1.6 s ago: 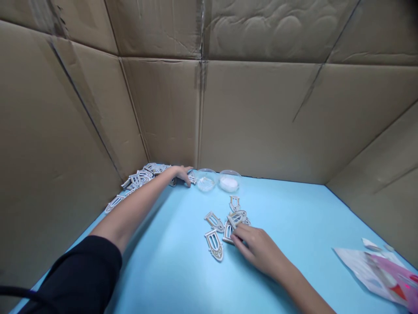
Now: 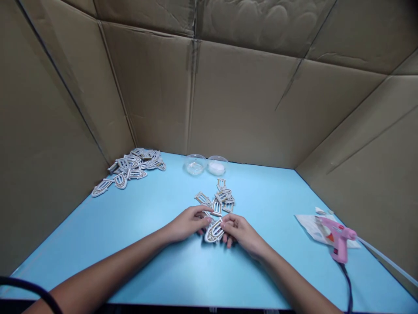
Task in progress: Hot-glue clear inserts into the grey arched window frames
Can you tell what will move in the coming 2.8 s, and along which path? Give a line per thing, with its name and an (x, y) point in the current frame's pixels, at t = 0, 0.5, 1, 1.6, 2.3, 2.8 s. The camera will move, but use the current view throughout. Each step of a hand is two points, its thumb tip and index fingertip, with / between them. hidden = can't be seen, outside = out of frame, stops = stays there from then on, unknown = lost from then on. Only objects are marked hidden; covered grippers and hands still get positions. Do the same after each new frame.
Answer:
left hand: (211, 219)/(213, 212) (158, 194)/(162, 192) (142, 179)/(138, 177) (179, 217)/(178, 208) (165, 171)/(164, 163) (172, 187)/(175, 181)
right hand: (220, 219)/(221, 224) (225, 220)/(231, 227) (246, 224)/(249, 224) (248, 239)/(246, 231) (253, 245)/(249, 237) (256, 239)/(251, 235)

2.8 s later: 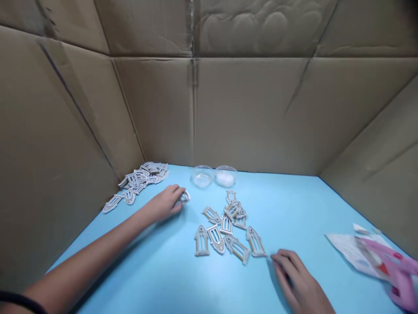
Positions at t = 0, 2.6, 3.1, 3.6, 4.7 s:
left hand: (180, 201)/(183, 194) (156, 168)/(154, 163) (147, 162)/(143, 159) (214, 235)/(218, 237) (203, 236)/(206, 225)

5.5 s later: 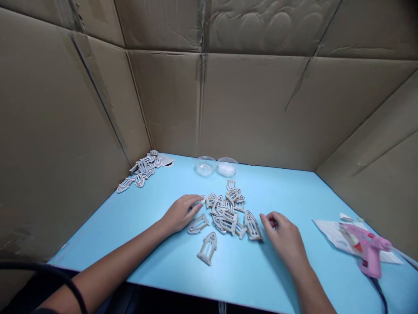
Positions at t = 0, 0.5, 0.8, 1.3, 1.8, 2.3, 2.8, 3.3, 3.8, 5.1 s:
grey arched window frame: hidden hidden hidden hidden hidden hidden hidden hidden (215, 212) (193, 189)
grey arched window frame: (198, 204) (198, 199) (196, 199) (198, 205) (209, 188) stops
grey arched window frame: (231, 186) (231, 186) (231, 186) (248, 190) (221, 189) stops
grey arched window frame: hidden hidden hidden hidden hidden (239, 196) (232, 184) (230, 189) stops
grey arched window frame: hidden hidden hidden hidden hidden hidden hidden hidden (258, 190) (240, 190)
left hand: (200, 206)/(202, 204) (200, 203)/(203, 195) (230, 216)/(227, 193) (199, 214)/(208, 200) (210, 193)/(210, 182) (219, 229)/(226, 212) (211, 208)/(213, 196) (217, 237)/(223, 204) (209, 211)/(219, 209) (193, 193)/(195, 189)
right hand: (261, 216)/(267, 227) (249, 221)/(251, 225) (228, 181)/(233, 189) (242, 186)/(247, 195) (225, 185)/(229, 187) (239, 195)/(239, 192) (228, 190)/(227, 179) (237, 209)/(238, 194) (252, 191)/(257, 185) (249, 209)/(249, 200)

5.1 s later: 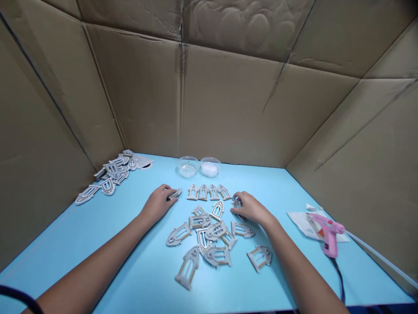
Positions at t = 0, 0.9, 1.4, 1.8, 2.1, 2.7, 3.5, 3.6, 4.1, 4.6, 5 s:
grey arched window frame: (175, 194) (183, 191) stops
grey arched window frame: (178, 235) (178, 235) (178, 235) (178, 235) (178, 235) hidden hidden hidden hidden (175, 237) (178, 219)
grey arched window frame: (199, 213) (201, 219) (187, 205) (181, 200) (183, 208) (200, 209) (207, 207) (207, 206) (195, 211) stops
grey arched window frame: (238, 206) (233, 211) hidden hidden hidden (236, 209) (229, 210) (218, 208) stops
grey arched window frame: (242, 229) (242, 229) (242, 229) (242, 229) (242, 229) (242, 229) (242, 229) (242, 229) (233, 211) (231, 212) (228, 212)
left hand: (175, 198)/(177, 194) (199, 222)/(206, 213) (190, 207)/(191, 207) (183, 204)/(185, 199) (188, 208)/(189, 207) (203, 214)/(200, 214) (207, 236)/(209, 210) (204, 235)/(208, 213) (204, 232)/(207, 222) (185, 223)/(186, 210) (168, 223)/(187, 217)
right hand: (233, 210)/(233, 201) (233, 207)/(231, 206) (214, 215)/(211, 208) (223, 216)/(221, 216) (225, 208)/(222, 208) (235, 202)/(235, 205) (233, 213)/(232, 208) (238, 217)/(237, 211) (234, 214)/(224, 206) (208, 204)/(197, 203) (232, 215)/(226, 217)

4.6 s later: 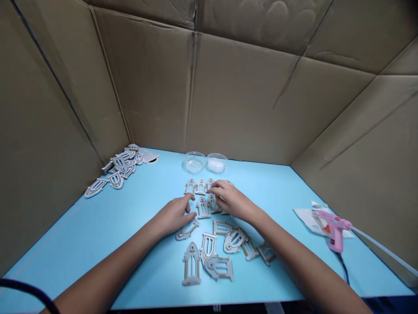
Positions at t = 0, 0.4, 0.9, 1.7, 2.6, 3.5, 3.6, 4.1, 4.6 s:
grey arched window frame: (187, 230) (188, 212) (190, 210) hidden (196, 203) stops
grey arched window frame: (191, 264) (191, 264) (191, 264) (191, 264) (191, 264) (191, 264) (191, 264) (187, 256) (194, 226)
grey arched window frame: (208, 247) (208, 247) (208, 247) (208, 247) (203, 235) (202, 230) stops
grey arched window frame: (234, 240) (234, 240) hidden hidden (238, 231) (232, 228) stops
grey arched window frame: (219, 268) (219, 268) (219, 268) (219, 268) (219, 268) (225, 250) (225, 256) (235, 267) (251, 257)
left hand: (195, 217)/(195, 204) (178, 216)/(196, 211) (181, 206)/(191, 213) (200, 214)/(206, 214) (194, 225)/(203, 225) (197, 229)/(196, 227) (199, 228)/(197, 228) (193, 265)/(191, 250) (195, 241)/(195, 230)
right hand: (217, 199)/(206, 198) (241, 209)/(235, 212) (222, 234)/(221, 226) (221, 234)/(218, 237) (241, 221)/(238, 223) (224, 272)/(221, 267) (226, 276)/(223, 275) (238, 281)/(238, 285) (255, 257)/(248, 243)

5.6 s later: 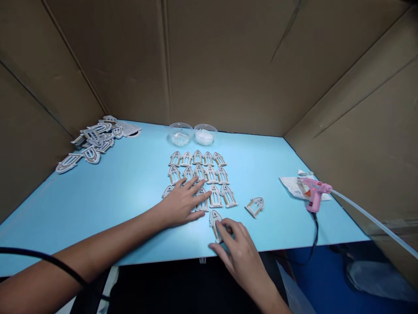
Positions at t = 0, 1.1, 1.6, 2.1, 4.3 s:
grey arched window frame: (217, 225) (183, 226) (183, 226) (183, 226) hidden
grey arched window frame: (255, 207) (249, 218) (209, 222) (209, 222) hidden
left hand: (205, 213)/(211, 194) (195, 225)/(197, 189) (185, 221)/(192, 200) (196, 183)/(196, 162) unknown
right hand: (215, 240)/(215, 223) (246, 230)/(244, 227) (218, 227)/(214, 211) (195, 183)/(198, 160) (205, 126)/(201, 126)

